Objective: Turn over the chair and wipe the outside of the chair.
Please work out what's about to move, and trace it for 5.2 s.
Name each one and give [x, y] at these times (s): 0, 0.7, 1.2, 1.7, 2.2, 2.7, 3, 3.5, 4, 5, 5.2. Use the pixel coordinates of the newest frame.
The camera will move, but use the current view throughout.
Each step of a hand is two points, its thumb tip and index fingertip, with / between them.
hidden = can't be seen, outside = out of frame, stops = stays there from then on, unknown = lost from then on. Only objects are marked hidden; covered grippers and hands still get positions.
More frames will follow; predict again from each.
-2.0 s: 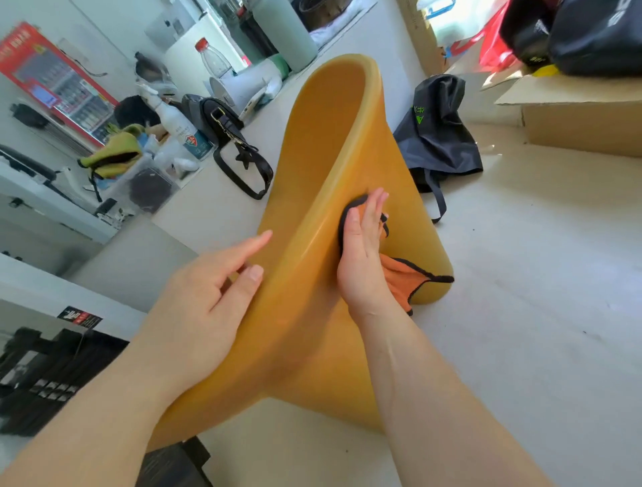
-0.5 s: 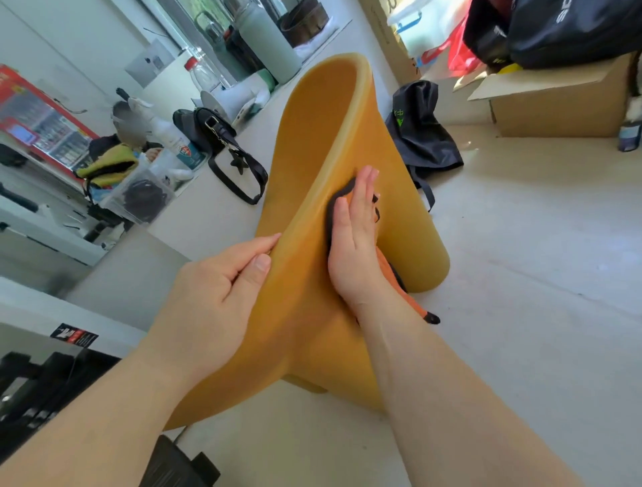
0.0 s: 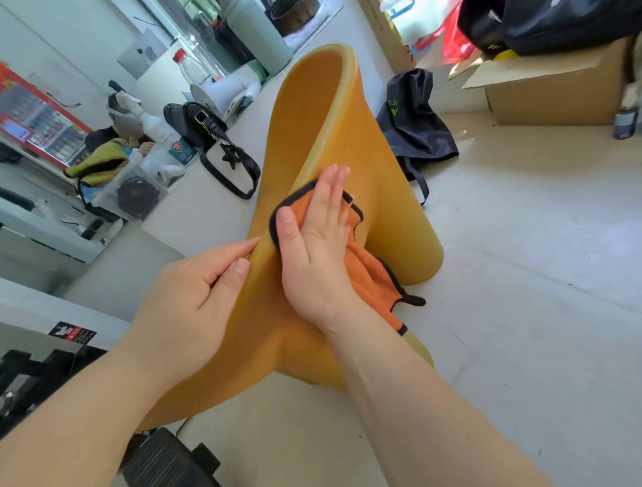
yellow plastic chair: [301, 241] [315, 246] [344, 204] [346, 197] [351, 191] [341, 196] [325, 221] [292, 211] [276, 260] [245, 272] [254, 282]
orange towel with black trim: [361, 263] [382, 238] [394, 255] [402, 199] [380, 224] [395, 186] [393, 160] [341, 282] [346, 342] [338, 323] [289, 379]
left hand: [246, 258]/[267, 237] [337, 125]/[324, 95] [348, 132]/[335, 96] [349, 133]/[334, 100] [347, 131]/[336, 98] [330, 110]/[337, 106] [306, 92]/[322, 99] [195, 274]/[230, 246] [164, 343]/[206, 311] [158, 365]/[201, 305] [151, 355]/[197, 308]
right hand: [288, 208]/[329, 166] [342, 176]/[364, 158] [373, 194]/[383, 202] [361, 147]/[376, 134] [372, 172]/[386, 172] [364, 131]/[380, 124] [331, 106]/[346, 79] [270, 241]/[319, 200] [284, 297]/[328, 261] [256, 285]/[320, 229] [175, 394]/[255, 315]

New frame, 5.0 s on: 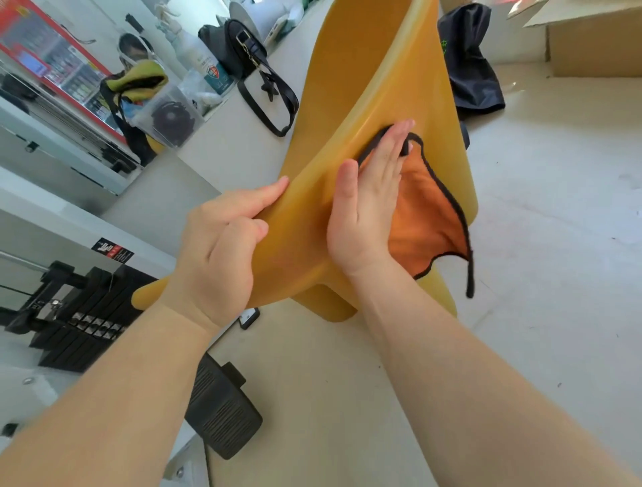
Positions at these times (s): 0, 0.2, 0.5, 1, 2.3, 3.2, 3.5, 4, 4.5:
yellow plastic chair: [326, 156] [335, 166] [307, 174] [322, 172] [340, 156] [372, 203] [372, 203] [372, 203] [273, 260]
orange towel with black trim: [416, 211] [367, 255] [388, 197] [364, 267] [418, 220] [371, 257] [315, 287] [286, 340] [281, 327]
left hand: [254, 220]/[289, 176] [247, 211]/[287, 176] [207, 238]/[227, 211] [274, 217]/[283, 191] [313, 204]/[322, 179] [296, 339]/[292, 323] [341, 357]/[313, 316] [246, 298]/[207, 321] [186, 318]/[166, 327]
right hand: [354, 150]/[399, 125] [266, 252]/[331, 201] [300, 188]/[357, 125] [288, 253]/[357, 194] [356, 176]/[411, 137] [356, 328]/[308, 287] [332, 341]/[277, 305] [314, 321]/[256, 321] [273, 290]/[214, 264]

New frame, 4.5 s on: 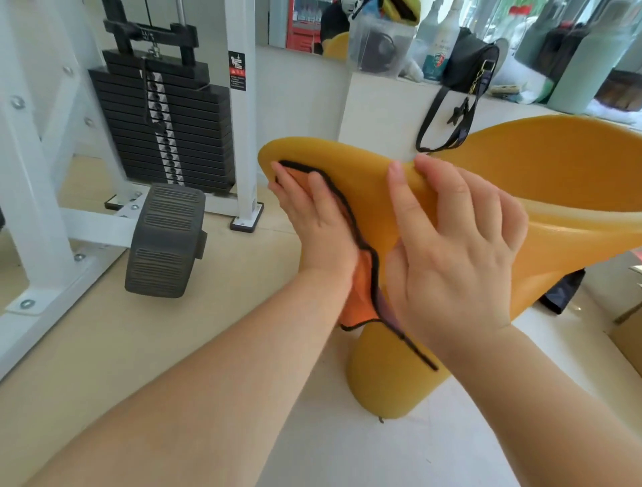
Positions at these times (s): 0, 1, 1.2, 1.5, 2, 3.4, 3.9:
yellow plastic chair: [401, 211] [456, 235] [471, 234] [501, 252] [449, 231] [566, 239] [604, 250]
orange towel with black trim: [346, 256] [382, 252] [409, 256] [316, 229] [352, 233] [481, 259] [552, 294]
left hand: [316, 170]/[273, 158] [408, 221]/[343, 203] [436, 236]/[360, 210] [349, 170]/[299, 154] [358, 165]/[291, 145] [493, 302]/[542, 262] [585, 271]/[593, 254]
right hand: [419, 226]/[412, 161] [497, 220]/[487, 170] [522, 213]/[508, 176] [415, 169]/[401, 147] [519, 175]/[489, 186] [487, 289]/[478, 288] [600, 264]/[595, 270]

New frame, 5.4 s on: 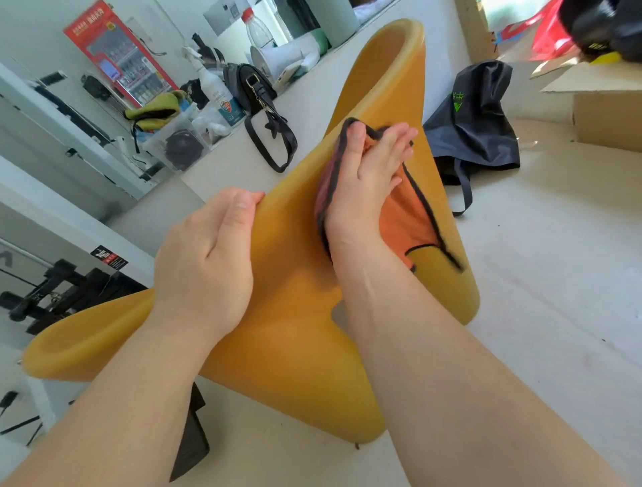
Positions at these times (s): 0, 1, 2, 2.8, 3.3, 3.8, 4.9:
yellow plastic chair: [291, 251] [276, 261] [297, 259] [289, 259] [296, 255] [298, 264] [204, 198]
orange towel with black trim: [393, 206] [382, 212] [405, 272] [389, 237] [394, 202] [368, 318] [367, 297]
left hand: [235, 188]/[272, 193] [236, 194]/[265, 208] [235, 197]/[265, 202] [245, 204]/[265, 193] [243, 208]/[266, 189] [253, 212]/[264, 186] [286, 255]/[307, 199]
right hand: [359, 127]/[405, 127] [313, 154]/[375, 128] [391, 136]/[408, 173] [325, 274]/[320, 205] [357, 212]/[370, 131] [353, 237]/[345, 218] [335, 176]/[361, 213]

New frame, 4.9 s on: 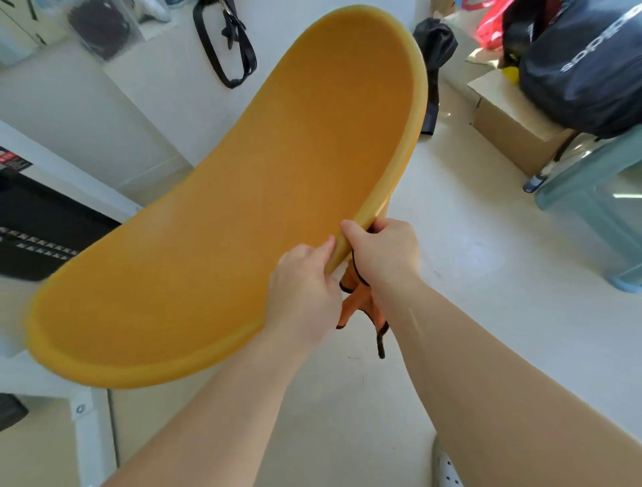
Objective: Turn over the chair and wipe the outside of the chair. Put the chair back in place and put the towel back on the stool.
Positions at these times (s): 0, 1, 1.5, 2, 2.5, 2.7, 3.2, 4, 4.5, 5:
yellow plastic chair: [261, 221] [289, 219] [328, 196] [353, 171] [302, 158] [269, 152] [230, 154] [227, 104] [239, 105] [225, 105]
orange towel with black trim: [359, 296] [449, 290] [450, 176] [510, 118] [405, 48] [361, 41] [302, 36] outside outside [243, 6]
left hand: [320, 271]/[328, 231] [356, 188]/[393, 142] [399, 129]/[398, 99] [387, 76]/[362, 71] [316, 54]/[293, 59] [269, 50]/[245, 60] [212, 79]/[209, 59] [188, 48]/[169, 18] [191, 70]/[172, 29] [196, 82]/[179, 51]
right hand: [349, 223]/[358, 244] [394, 208]/[403, 182] [396, 143]/[398, 130] [446, 112]/[429, 80] [378, 68]/[362, 52] [326, 60]/[310, 35] [262, 59]/[272, 51] [252, 31]/outside [258, 42]/outside [243, 40]/[226, 32]

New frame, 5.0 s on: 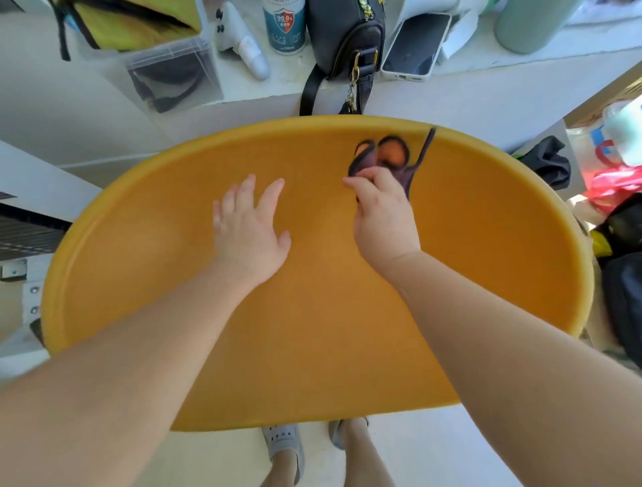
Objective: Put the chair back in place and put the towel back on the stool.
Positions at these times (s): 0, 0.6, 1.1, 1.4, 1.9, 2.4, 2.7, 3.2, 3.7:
orange towel with black trim: [388, 163] outside outside outside outside outside outside outside outside
left hand: [286, 231]/[278, 179] outside outside unknown
right hand: [369, 206]/[351, 179] outside outside outside outside outside outside outside outside

